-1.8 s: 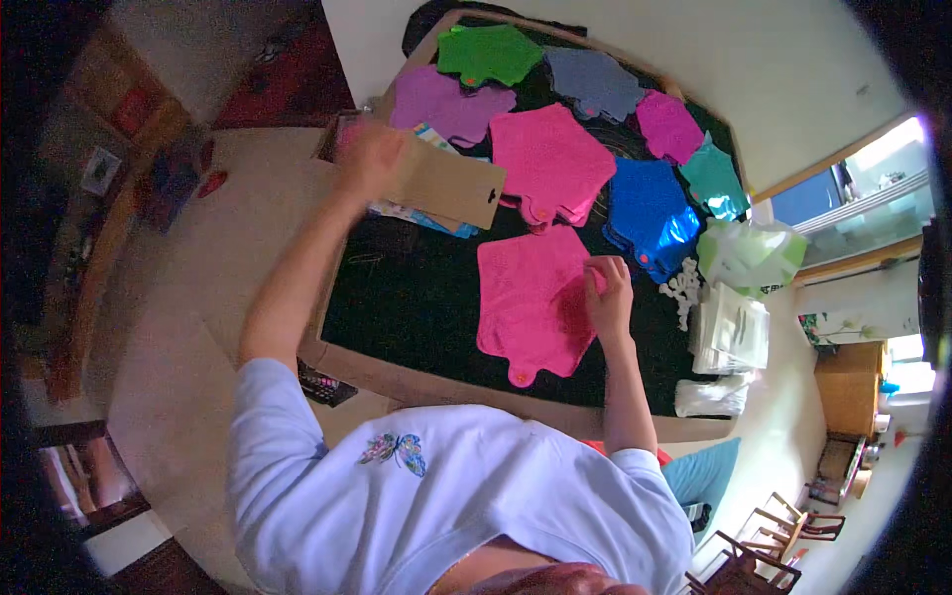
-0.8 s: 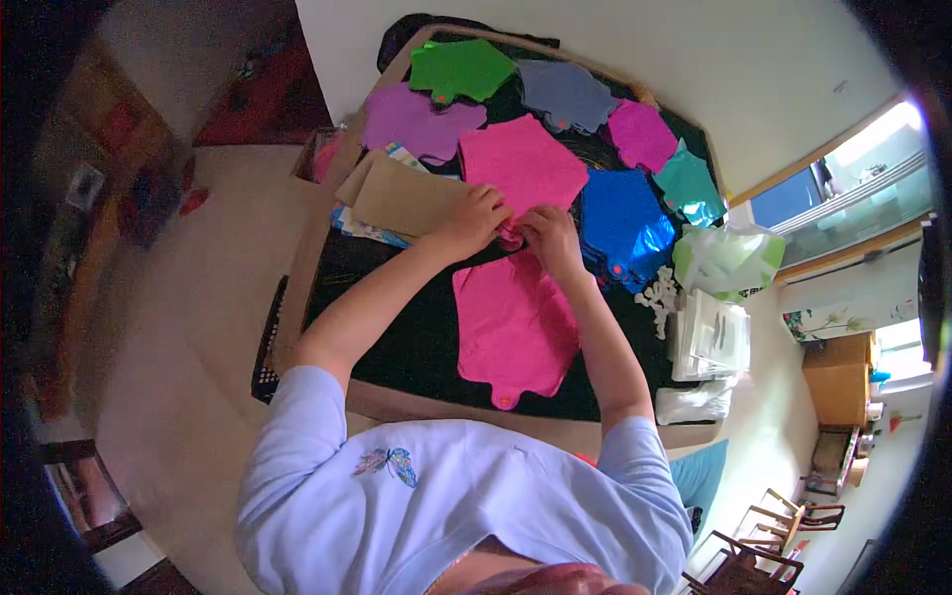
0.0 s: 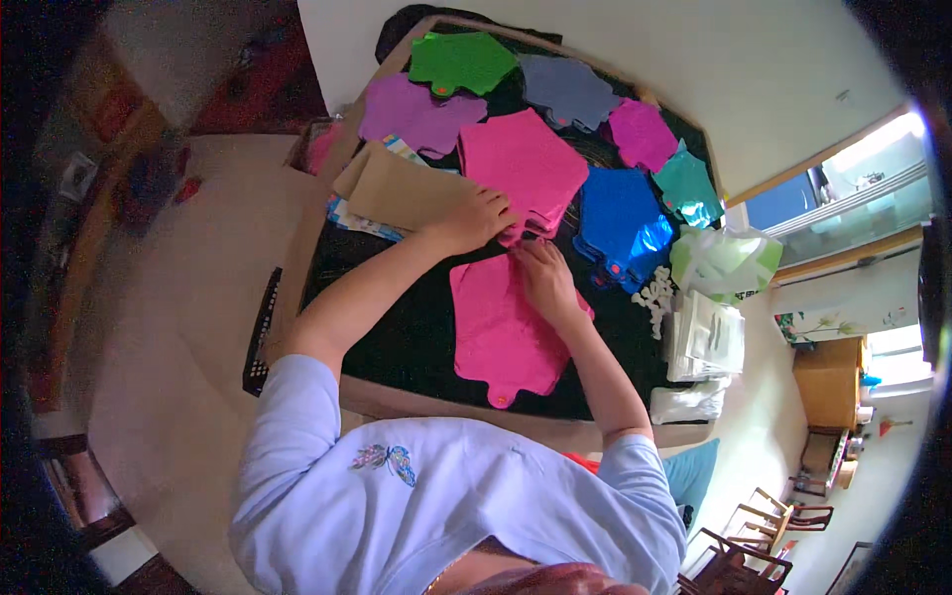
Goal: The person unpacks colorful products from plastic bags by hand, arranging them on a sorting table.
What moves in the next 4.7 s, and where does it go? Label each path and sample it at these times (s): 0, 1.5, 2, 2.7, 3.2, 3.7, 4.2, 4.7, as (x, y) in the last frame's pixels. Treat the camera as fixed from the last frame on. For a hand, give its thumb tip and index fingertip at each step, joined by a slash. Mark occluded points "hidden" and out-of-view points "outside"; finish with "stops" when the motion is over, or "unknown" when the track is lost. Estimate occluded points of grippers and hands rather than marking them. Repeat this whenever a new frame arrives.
left hand: (501, 226)/(512, 214) (498, 224)/(501, 215) (503, 211)/(517, 191) (513, 187)/(508, 178) (514, 177)/(507, 169) (497, 230)/(505, 216) (364, 162)/(349, 143) (385, 167)/(367, 106)
right hand: (530, 272)/(520, 251) (530, 221)/(526, 202) (538, 209)/(535, 195) (522, 226)/(516, 210) (515, 216)/(512, 202) (525, 252)/(524, 238) (434, 206)/(434, 181) (423, 196)/(438, 165)

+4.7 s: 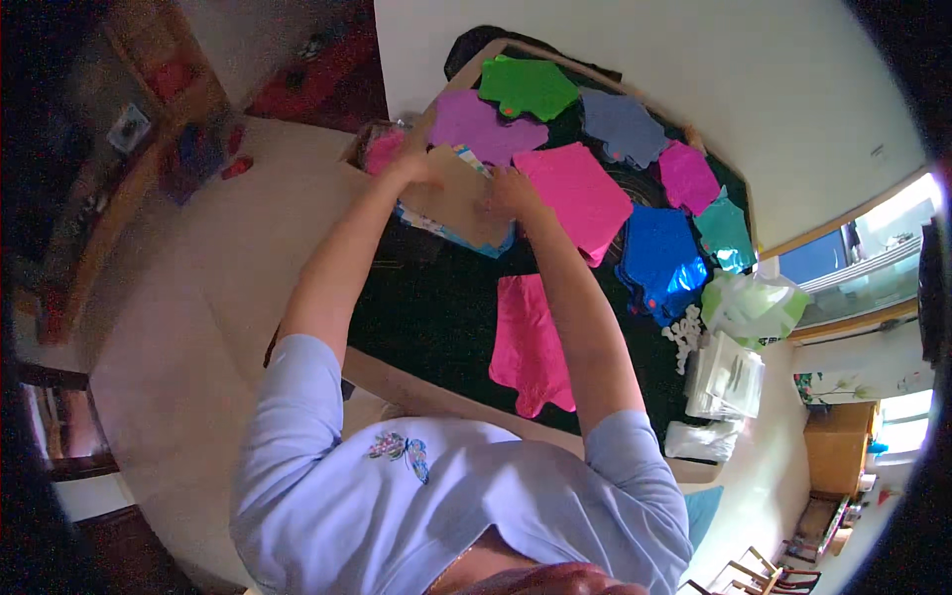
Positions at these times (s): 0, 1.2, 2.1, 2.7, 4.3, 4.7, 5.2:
stack of brown and blue cardboard cards: (457, 201) (444, 224) (463, 225) (453, 218) stops
left hand: (449, 175)/(439, 115) (409, 226)/(397, 193) (433, 212)/(420, 181) (418, 198)/(414, 172) (374, 145)/(368, 138) (380, 141)/(373, 137) (460, 178)/(464, 169)
right hand: (480, 208)/(498, 181) (498, 239)/(505, 196) (485, 252)/(507, 223) (468, 222)/(515, 194) (568, 254)/(566, 237) (574, 278)/(570, 267) (552, 266)/(545, 254)

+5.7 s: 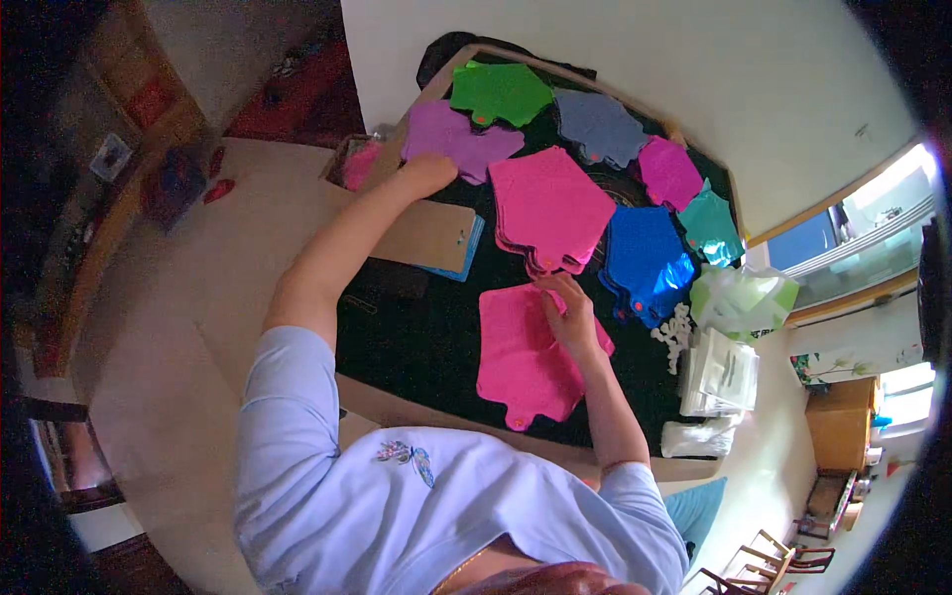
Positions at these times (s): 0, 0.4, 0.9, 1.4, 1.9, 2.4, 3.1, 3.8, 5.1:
left hand: (442, 173)/(449, 168) (456, 178)/(445, 175) (485, 121)/(489, 111) (491, 125)/(498, 112) (493, 118)/(491, 117) (468, 138)/(465, 136) (504, 252)/(513, 227) (527, 316)/(537, 300) (513, 330)/(520, 318)
right hand: (547, 299)/(542, 286) (557, 303)/(554, 289) (577, 316)/(573, 299) (574, 315)/(567, 302) (564, 316)/(560, 303) (562, 319)/(558, 304) (571, 274)/(575, 261) (597, 166)/(600, 145) (587, 146)/(589, 141)

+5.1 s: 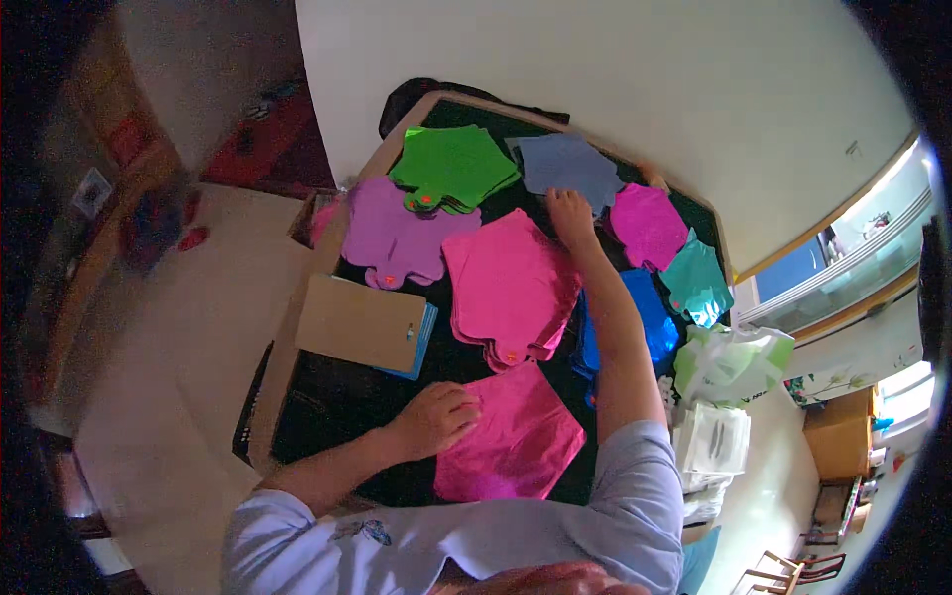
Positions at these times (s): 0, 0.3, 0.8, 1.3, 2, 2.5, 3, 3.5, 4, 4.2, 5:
stack of grey-blue foil balloons: (567, 170) (562, 175) (558, 188) stops
left hand: (470, 427)/(476, 415) (470, 430)/(473, 417) (491, 399)/(503, 378) (547, 413)/(559, 399) (581, 392)/(587, 385) stops
right hand: (554, 202)/(555, 196) (554, 209)/(554, 204) (571, 254)/(569, 237) (646, 290)/(653, 286) (631, 268)/(638, 253) (633, 265)/(631, 245) (630, 250)/(631, 242) (664, 264)/(666, 252) (666, 288)/(667, 276) (685, 291)/(682, 282) (703, 289)/(702, 286)

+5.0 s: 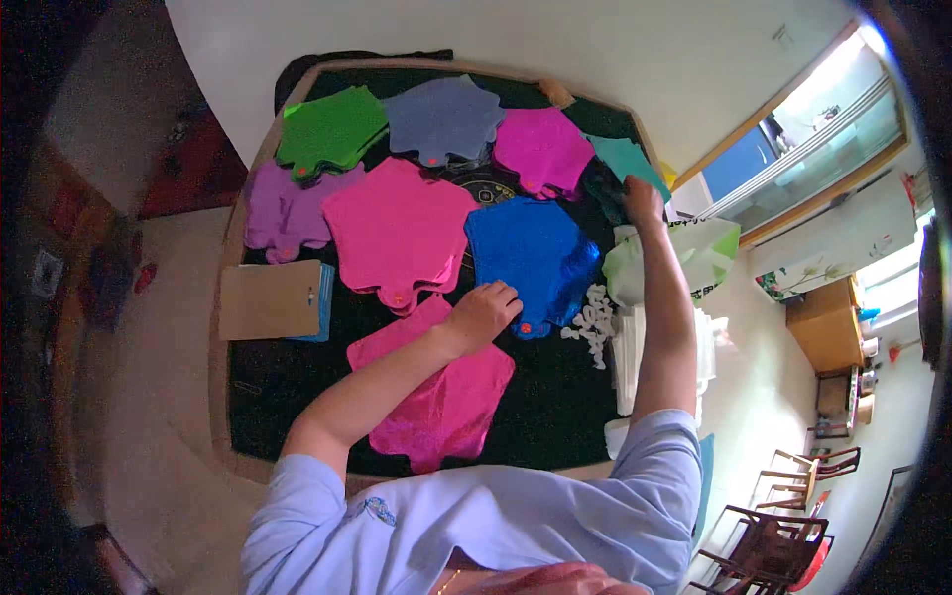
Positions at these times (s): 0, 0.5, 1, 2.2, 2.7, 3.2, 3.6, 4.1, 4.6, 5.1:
stack of teal foil balloons: (626, 168) (616, 181) stops
single lilac foil balloon: hidden hidden hidden hidden hidden (285, 191) (278, 187) (275, 185) (333, 129) (322, 104)
left hand: (508, 316)/(515, 306) (509, 314)/(513, 309) (478, 308)/(482, 301) (284, 201)/(286, 194) (288, 247)/(290, 238) (290, 233)/(288, 229) (288, 226)/(286, 215) (311, 231)/(310, 214) (314, 222)/(317, 207) (308, 175)/(308, 175)
right hand: (630, 191)/(628, 187) (602, 222)/(604, 214) (598, 197)/(597, 198) (304, 244)/(292, 233) (307, 241)/(301, 233) (308, 229)/(312, 226) (297, 224)/(302, 217) (297, 181)/(301, 169) (375, 58)/(379, 55) (330, 141)/(320, 135)

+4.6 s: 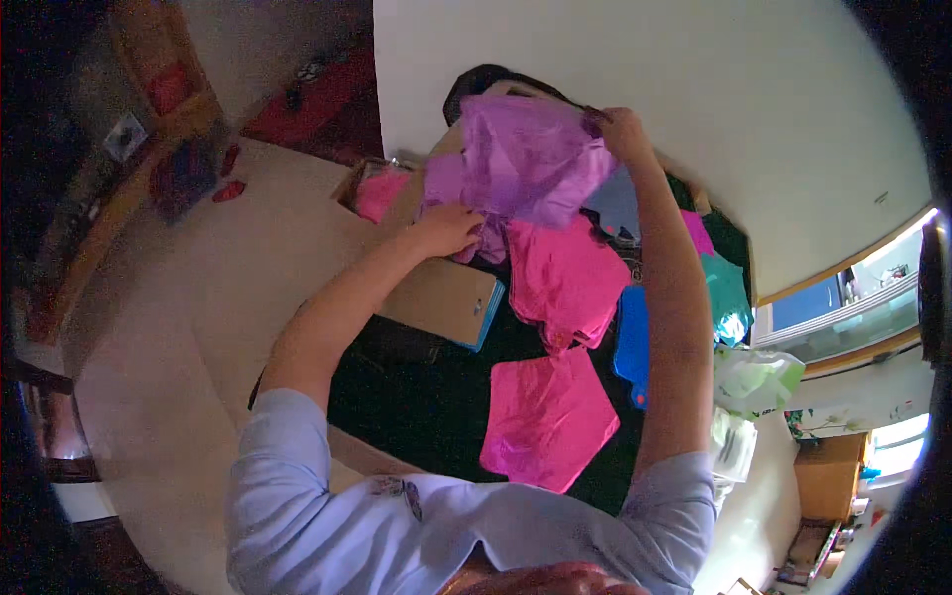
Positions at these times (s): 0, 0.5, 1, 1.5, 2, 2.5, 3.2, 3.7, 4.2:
single lilac foil balloon: (531, 158) (519, 126) (514, 138) (515, 128) (602, 122) (660, 157) (620, 186) (625, 187) hidden
single green foil balloon: hidden hidden hidden (509, 145) (650, 177) (661, 162) (654, 224) (659, 226) hidden
single grey-blue foil balloon: hidden hidden hidden hidden hidden hidden hidden (611, 208) (660, 170)
left hand: (478, 233)/(482, 219) (481, 186)/(479, 184) (485, 168)/(485, 164) (495, 178)/(499, 164) (495, 181)/(500, 176) (581, 223)/(582, 222) (593, 212)/(590, 211) (596, 204)/(595, 202) (598, 225)/(603, 211)
right hand: (596, 116)/(595, 113) (515, 165)/(506, 154) (508, 173)/(500, 162) (514, 146)/(516, 139) (700, 148)/(700, 155) (684, 195)/(680, 184) (605, 217)/(602, 207) (609, 219)/(606, 211) (682, 171)/(681, 164)

